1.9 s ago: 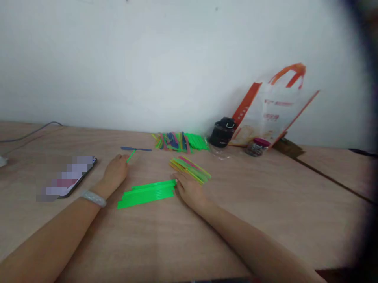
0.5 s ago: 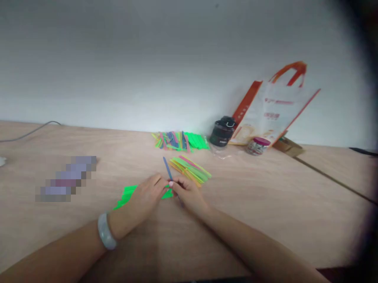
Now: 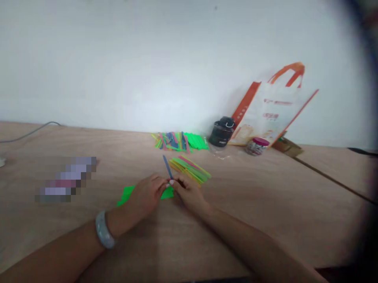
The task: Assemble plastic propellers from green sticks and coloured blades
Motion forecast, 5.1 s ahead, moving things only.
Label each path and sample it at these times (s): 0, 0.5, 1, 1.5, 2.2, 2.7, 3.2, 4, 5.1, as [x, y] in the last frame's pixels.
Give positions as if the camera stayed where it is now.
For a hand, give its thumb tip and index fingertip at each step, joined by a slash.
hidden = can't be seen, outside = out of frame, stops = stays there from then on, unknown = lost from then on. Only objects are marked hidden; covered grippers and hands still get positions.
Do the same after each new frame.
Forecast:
blue propeller blade: [171, 178] [182, 165] [179, 172] [180, 170] [187, 172] [187, 172] [187, 172] [187, 172] [182, 169]
left hand: [167, 184]/[166, 189] [168, 193]/[168, 194] [165, 200]/[166, 183] [163, 194]/[166, 182] [166, 208]/[174, 200] [166, 225]/[174, 216] [164, 225]/[176, 215] [160, 229]/[173, 212] [158, 193]/[162, 189]
right hand: [170, 181]/[170, 188] [184, 168]/[181, 168] [183, 174]/[182, 174] [184, 172]/[182, 172] [165, 218]/[168, 217] [165, 230]/[166, 226] [168, 229]/[165, 223] [175, 227]/[173, 224] [187, 176]/[184, 175]

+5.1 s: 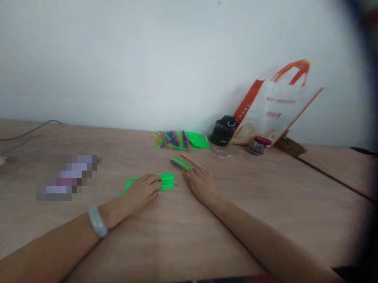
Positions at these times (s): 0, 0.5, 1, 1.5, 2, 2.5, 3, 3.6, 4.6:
blue propeller blade: [184, 167] [183, 167] [172, 172] [171, 175] [170, 176] [169, 177] [170, 173] [125, 156] [125, 155]
green stick: hidden hidden [162, 178] [162, 179] [161, 180] [161, 181] [161, 179] [121, 161] [109, 173]
left hand: [159, 191]/[163, 187] [159, 188]/[160, 189] [164, 185]/[170, 178] [160, 186]/[168, 179] [157, 187]/[167, 180] [157, 187]/[168, 182] [156, 185]/[166, 175] [118, 163]/[121, 162] [158, 190]/[161, 175]
right hand: [188, 174]/[185, 174] [192, 175]/[184, 169] [177, 178]/[170, 172] [174, 180]/[166, 174] [173, 184]/[165, 176] [174, 185]/[164, 178] [174, 181]/[167, 173] [186, 172]/[180, 168] [194, 168]/[190, 168]

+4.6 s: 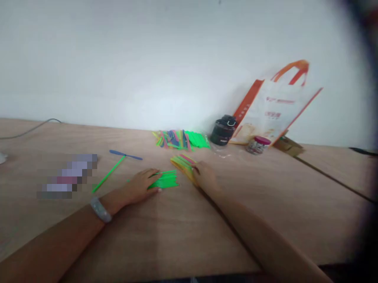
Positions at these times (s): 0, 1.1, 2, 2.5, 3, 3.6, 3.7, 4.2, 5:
green propeller blade: [190, 167] [180, 172] [177, 176] [175, 177] [174, 176] [128, 156] [126, 155] [121, 152] [122, 151]
green stick: hidden [154, 191] [154, 187] [160, 183] [162, 182] [122, 162] [120, 162] [119, 159] [113, 171]
left hand: [159, 188]/[162, 174] [167, 191]/[165, 190] [162, 186]/[170, 180] [158, 188]/[171, 180] [159, 188]/[171, 178] [120, 163]/[121, 161] [116, 163]/[118, 162] [120, 160]/[118, 159] [162, 188]/[162, 187]
right hand: [195, 168]/[190, 167] [183, 175]/[177, 173] [178, 178]/[175, 183] [176, 182]/[169, 183] [177, 179]/[170, 175] [180, 178]/[174, 176] [180, 178]/[174, 177] [192, 169]/[187, 167] [189, 172]/[188, 171]

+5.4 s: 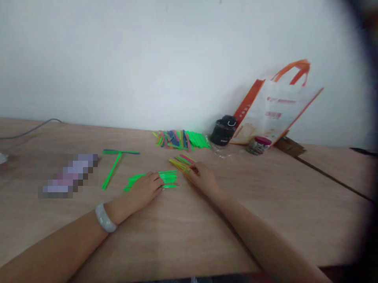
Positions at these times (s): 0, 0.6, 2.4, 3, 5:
orange propeller blade: [185, 169] [178, 173] [174, 179] [171, 178] [121, 153]
green stick: [154, 189] [152, 189] [159, 182] [159, 182] hidden
left hand: [164, 188]/[162, 187] [165, 187]/[164, 187] [159, 185]/[170, 179] [165, 181]/[165, 183] [123, 159]/[124, 153]
right hand: [190, 170]/[188, 169] [183, 175]/[176, 176] [174, 182]/[167, 177] [172, 184]/[164, 180] [189, 171]/[185, 167]

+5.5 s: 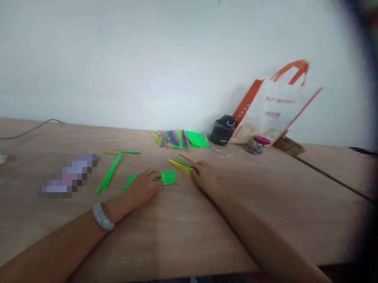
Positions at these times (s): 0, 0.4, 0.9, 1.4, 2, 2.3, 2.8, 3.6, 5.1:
orange propeller blade: [186, 171] [186, 172] [179, 173] [174, 176] [171, 178] [171, 177] [141, 155] [124, 153] [126, 152]
green stick: hidden hidden [153, 189] [160, 182] [160, 182] [159, 182] [135, 160] hidden [113, 173]
yellow propeller blade: hidden hidden hidden hidden hidden hidden hidden [185, 170] [175, 176]
left hand: [160, 186]/[163, 185] [163, 187]/[163, 186] [165, 188]/[165, 187] [163, 185]/[171, 180] [158, 185]/[168, 181] [157, 185]/[168, 181] [136, 166]/[144, 157] [121, 163]/[123, 162] [165, 184]/[171, 179]
right hand: [193, 168]/[190, 168] [194, 167]/[190, 167] [181, 177]/[174, 172] [176, 179]/[169, 179] [174, 183]/[166, 179] [173, 184]/[164, 178] [177, 179]/[172, 172] [189, 170]/[183, 167] [177, 179]/[172, 181]

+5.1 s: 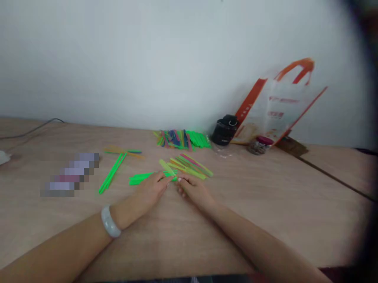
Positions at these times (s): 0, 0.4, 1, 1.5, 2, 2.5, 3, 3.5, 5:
yellow propeller blade: [176, 177] [176, 177] [174, 173] [175, 174] [175, 173] [136, 146] [127, 150] stops
green stick: [162, 182] [163, 180] [165, 177] [165, 178] [165, 178] [130, 151] [123, 154] [117, 171] [117, 171]
left hand: [166, 184]/[172, 179] [163, 185]/[173, 179] [160, 185]/[171, 182] [160, 184]/[173, 182] [162, 184]/[173, 181] [128, 159]/[135, 151] [122, 158]/[124, 156] [153, 174]/[155, 171] [166, 187]/[166, 185]
right hand: [178, 179]/[174, 182] [178, 180]/[174, 183] [177, 180]/[169, 179] [177, 180]/[169, 180] [177, 179]/[168, 177] [180, 176]/[174, 171] [187, 169]/[181, 168] [188, 171]/[185, 171] [193, 168]/[188, 166]

